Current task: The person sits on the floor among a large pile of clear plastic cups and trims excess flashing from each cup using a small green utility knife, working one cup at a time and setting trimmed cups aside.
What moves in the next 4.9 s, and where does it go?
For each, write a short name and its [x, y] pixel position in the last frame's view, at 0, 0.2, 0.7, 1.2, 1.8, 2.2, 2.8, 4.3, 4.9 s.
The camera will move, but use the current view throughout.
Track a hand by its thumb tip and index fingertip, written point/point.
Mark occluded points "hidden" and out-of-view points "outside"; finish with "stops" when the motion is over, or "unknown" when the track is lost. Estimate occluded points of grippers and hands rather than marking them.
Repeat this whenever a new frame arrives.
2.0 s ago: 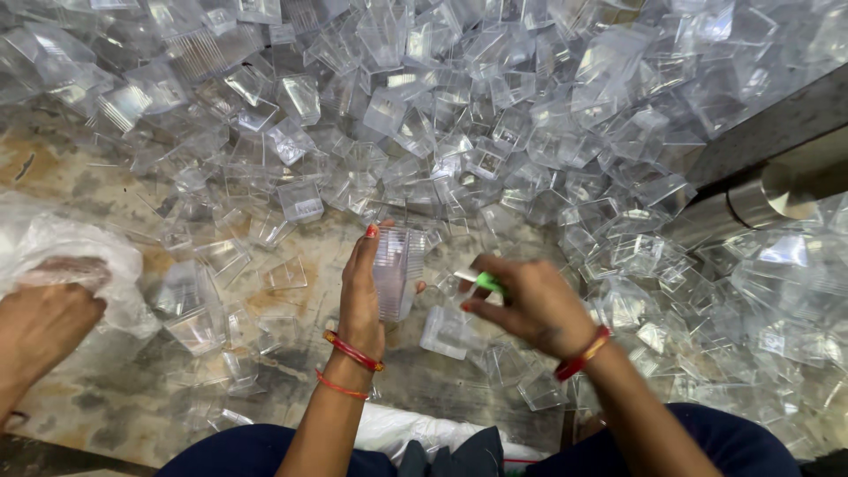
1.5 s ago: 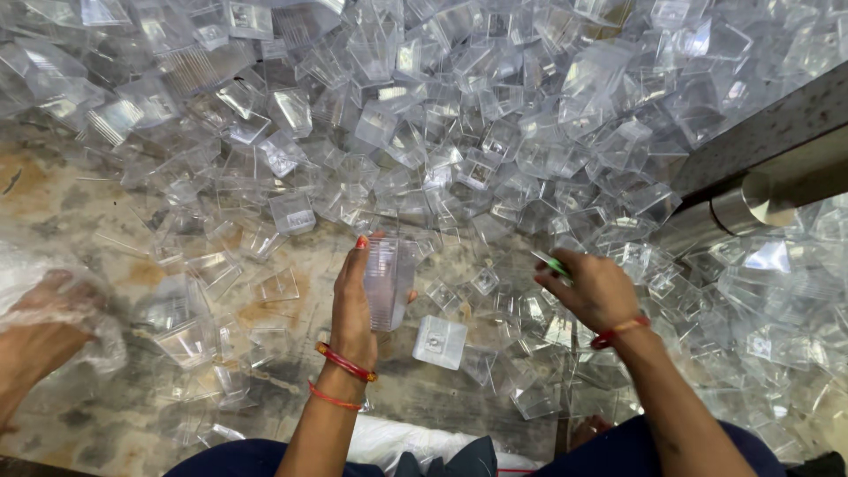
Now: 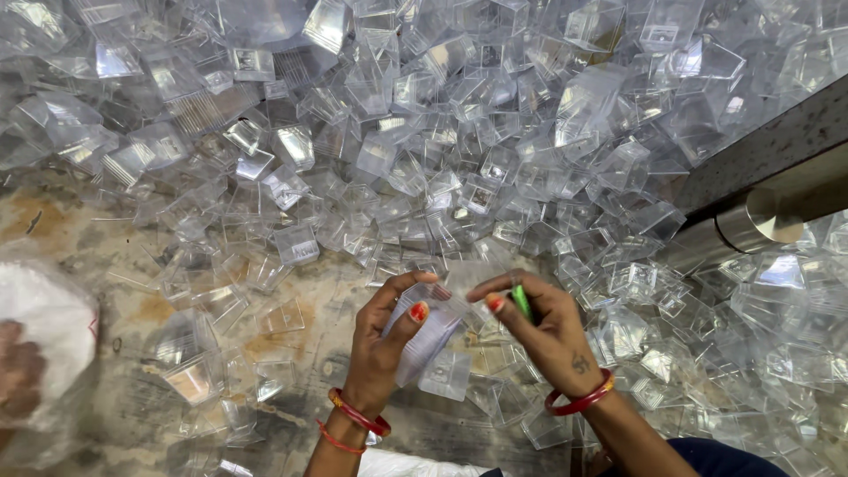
stack of clear plastic cups: [424, 331] [428, 339] [356, 307] [364, 307] [367, 307] [367, 307] [375, 316] [454, 460] outside
small green utility knife: [521, 301] [514, 307] [525, 293] [489, 334] [475, 358] [472, 305] [507, 282] [502, 424] [509, 453]
clear plastic cup: [466, 284] [447, 318] hidden hidden hidden hidden hidden hidden hidden
left hand: [424, 311]/[432, 280] [426, 310]/[435, 279] [310, 278]/[346, 268] [323, 276]/[362, 266] [327, 273]/[363, 265] [327, 275]/[363, 265] [337, 284]/[368, 270] [453, 438]/[456, 394] [434, 475]/[455, 409]
right hand: [492, 304]/[482, 299] [478, 321]/[471, 304] [505, 306]/[509, 291] [488, 356]/[485, 329] [462, 394]/[471, 363] [467, 325]/[459, 284] [483, 287]/[482, 298] [482, 435]/[476, 401] outside/[506, 464]

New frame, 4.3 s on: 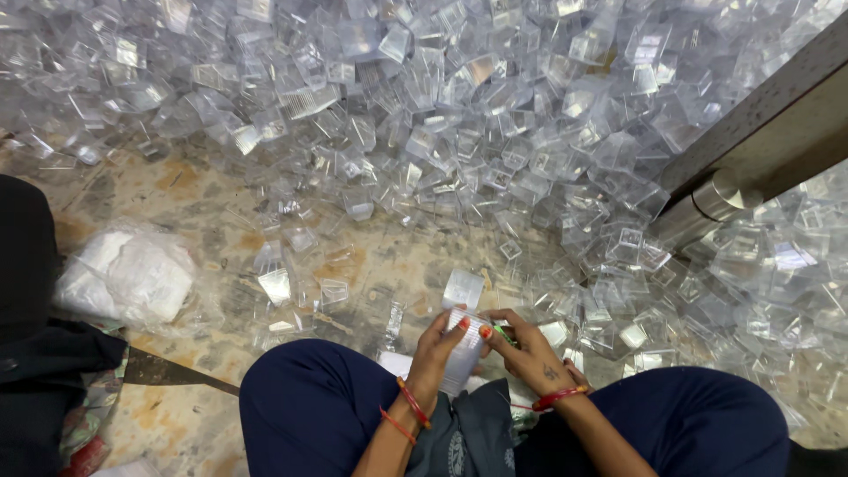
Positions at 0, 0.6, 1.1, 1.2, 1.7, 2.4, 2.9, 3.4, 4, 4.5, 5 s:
stack of clear plastic cups: [462, 351] [462, 350] [463, 347] [462, 347] [460, 349] [446, 361] [444, 358] [449, 358] [450, 352] [438, 347] [439, 345]
small green utility knife: [502, 331] [504, 338] [495, 345] [494, 345] [493, 352] [489, 343] [488, 354] [487, 342] [490, 349] [504, 333] [499, 307]
left hand: [462, 323]/[468, 305] [445, 321]/[464, 298] [448, 320]/[457, 295] [448, 319]/[457, 295] [444, 316]/[455, 293] [423, 309]/[461, 324] [425, 309]/[455, 322] [430, 308]/[458, 321] [421, 309]/[450, 308] [416, 310]/[452, 295] [414, 307]/[448, 291]
right hand: [485, 332]/[484, 318] [473, 353]/[503, 352] [471, 346]/[491, 350] [470, 347]/[494, 356] [464, 355]/[493, 365] [462, 364]/[489, 361] [463, 358]/[489, 373] [461, 361]/[481, 353] [469, 346]/[487, 371] [511, 316]/[487, 312] [500, 311]/[490, 301]

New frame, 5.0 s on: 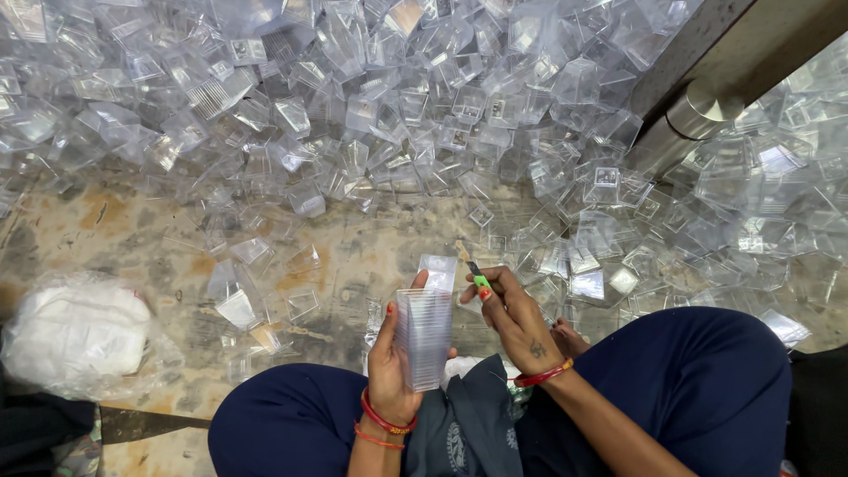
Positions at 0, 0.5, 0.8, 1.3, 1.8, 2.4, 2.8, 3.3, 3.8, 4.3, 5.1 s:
stack of clear plastic cups: [424, 338] [439, 347] [439, 349] [440, 347] [439, 341] [383, 250] [379, 259] [398, 236] [408, 249] [338, 272] [370, 257]
small green utility knife: [481, 282] [478, 320] [477, 321] [479, 327] [484, 338] [517, 156] [516, 107] [539, 193] [506, 254] [452, 284] [439, 155]
clear plastic cup: hidden hidden hidden hidden hidden hidden [492, 95] [471, 171] [440, 227] hidden hidden
left hand: [388, 304]/[424, 277] [408, 310]/[438, 303] [411, 311]/[439, 306] [410, 311]/[438, 310] [409, 311]/[434, 306] [348, 232]/[383, 219] [349, 239]/[367, 234] [423, 230]/[384, 191] [437, 244]/[410, 205] [292, 257]/[313, 246] [332, 235]/[350, 226]
right hand: [483, 288]/[471, 277] [454, 351]/[470, 325] [451, 353]/[465, 327] [455, 354]/[459, 336] [458, 350]/[480, 354] [493, 161]/[501, 160] [494, 107]/[508, 107] [495, 198]/[494, 187] [486, 237]/[468, 232] [443, 286]/[434, 275] [419, 166]/[422, 167]

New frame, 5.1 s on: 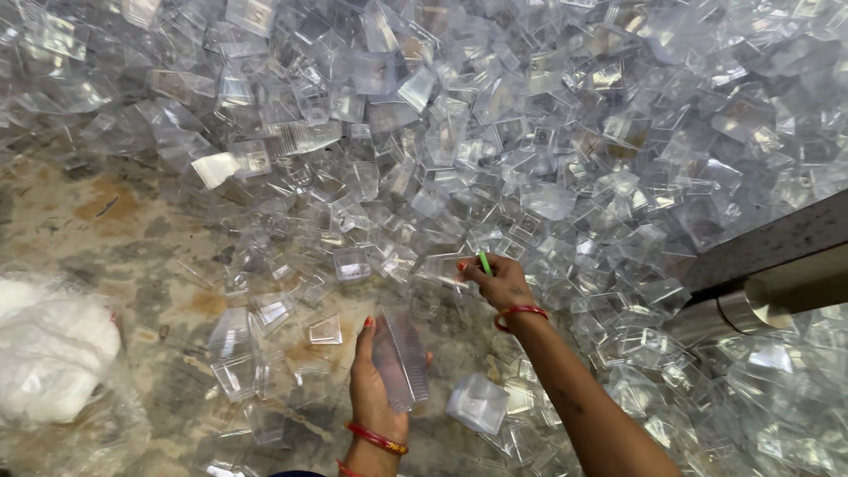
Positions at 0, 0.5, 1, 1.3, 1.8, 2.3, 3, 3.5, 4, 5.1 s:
stack of clear plastic cups: [399, 360] [453, 371] [478, 388] [483, 395] [450, 402] outside outside outside [423, 449] outside
small green utility knife: [485, 264] [575, 338] [560, 415] [598, 407] outside outside [516, 475] outside [504, 468] [531, 476]
clear plastic cup: [444, 269] [504, 317] [496, 378] hidden hidden hidden hidden hidden hidden hidden
left hand: [367, 325]/[385, 317] [488, 374]/[460, 323] [525, 412]/[491, 339] [526, 412]/[499, 344] [459, 389]/[444, 331] [406, 433]/[450, 430] [440, 441]/[449, 410] [372, 430]/[421, 395] [386, 415]/[418, 377] [450, 472]/[475, 436]
right hand: [462, 268]/[463, 269] [539, 332]/[533, 330] [535, 416]/[514, 393] [566, 393]/[546, 378] outside/[524, 466] outside/[500, 445] outside/[478, 435] outside/[486, 407] [499, 451]/[484, 394] outside

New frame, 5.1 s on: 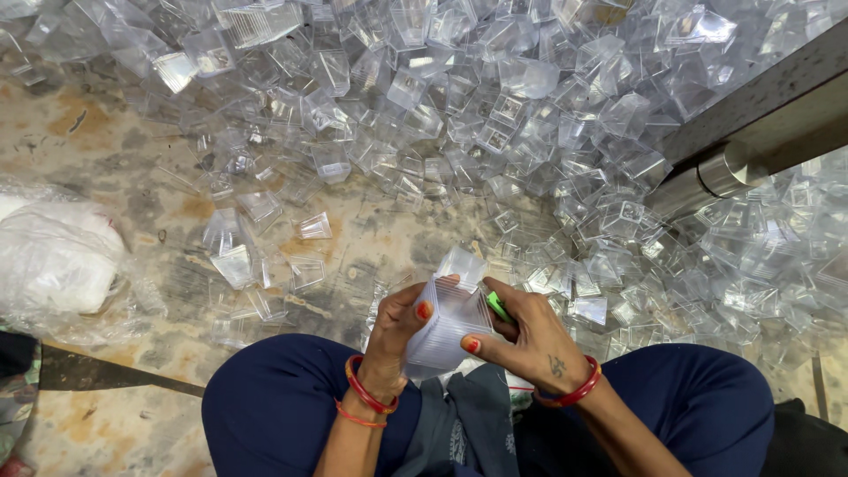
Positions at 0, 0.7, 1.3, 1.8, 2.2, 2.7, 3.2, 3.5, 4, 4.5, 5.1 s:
stack of clear plastic cups: [445, 329] [445, 318] [429, 318] [432, 324] [437, 322] [436, 320] [435, 321] [436, 318] [432, 313] [419, 317] [365, 299]
small green utility knife: [497, 306] [502, 322] [497, 302] [500, 302] [493, 301] [492, 309] [493, 304] [492, 304] [488, 315] [518, 306] [570, 279]
left hand: [427, 306]/[452, 285] [450, 323]/[447, 262] [392, 274]/[433, 250] [394, 278]/[437, 253] [422, 296]/[438, 258] [433, 304]/[432, 258] [434, 308]/[432, 260] [438, 304]/[428, 257] [439, 300]/[428, 254] [383, 270]/[425, 253] [321, 277]/[350, 259]
right hand: [463, 340]/[478, 314] [470, 321]/[487, 343] [481, 301]/[477, 323] [472, 299]/[484, 316] [452, 321]/[493, 326] [463, 318]/[498, 335] [461, 320]/[492, 329] [465, 315]/[490, 326] [464, 314]/[479, 335] [487, 300]/[502, 327] [543, 279]/[547, 289]

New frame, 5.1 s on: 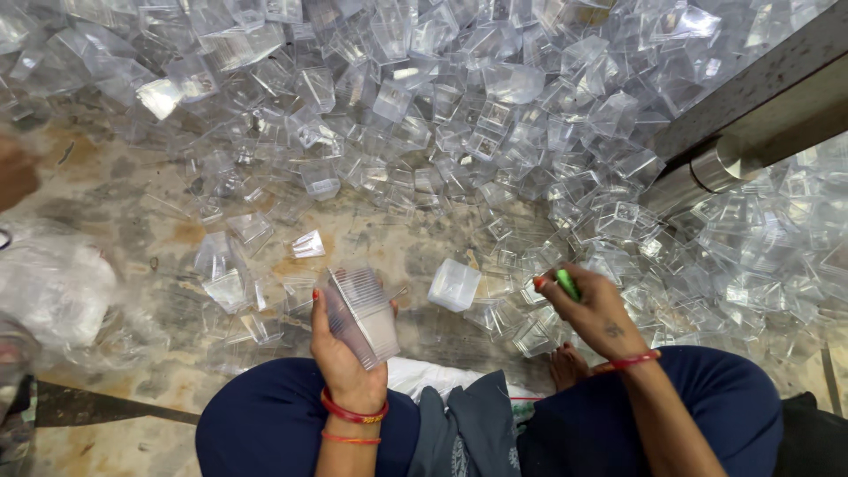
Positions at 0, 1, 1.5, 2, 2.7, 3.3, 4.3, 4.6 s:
stack of clear plastic cups: [360, 315] [373, 315] [400, 350] [455, 415] [471, 428] [470, 415] [579, 280] [571, 285]
small green utility knife: [567, 284] [497, 295] [507, 285] [546, 332] [527, 329] [512, 309] [552, 352] [549, 359]
clear plastic cup: hidden hidden hidden hidden [543, 371] [486, 375] hidden hidden
left hand: [314, 295]/[343, 275] [339, 290]/[354, 276] [374, 319]/[390, 301] [463, 381]/[474, 339] [475, 396]/[492, 360] [457, 373]/[484, 343] [509, 427]/[502, 417] [460, 424]/[438, 411]
right hand: [539, 285]/[544, 294] [475, 328]/[496, 283] [481, 307]/[501, 278] [522, 373]/[523, 341] [518, 357]/[509, 339] [494, 309]/[481, 309] [603, 272]/[576, 275] [594, 278]/[579, 277]

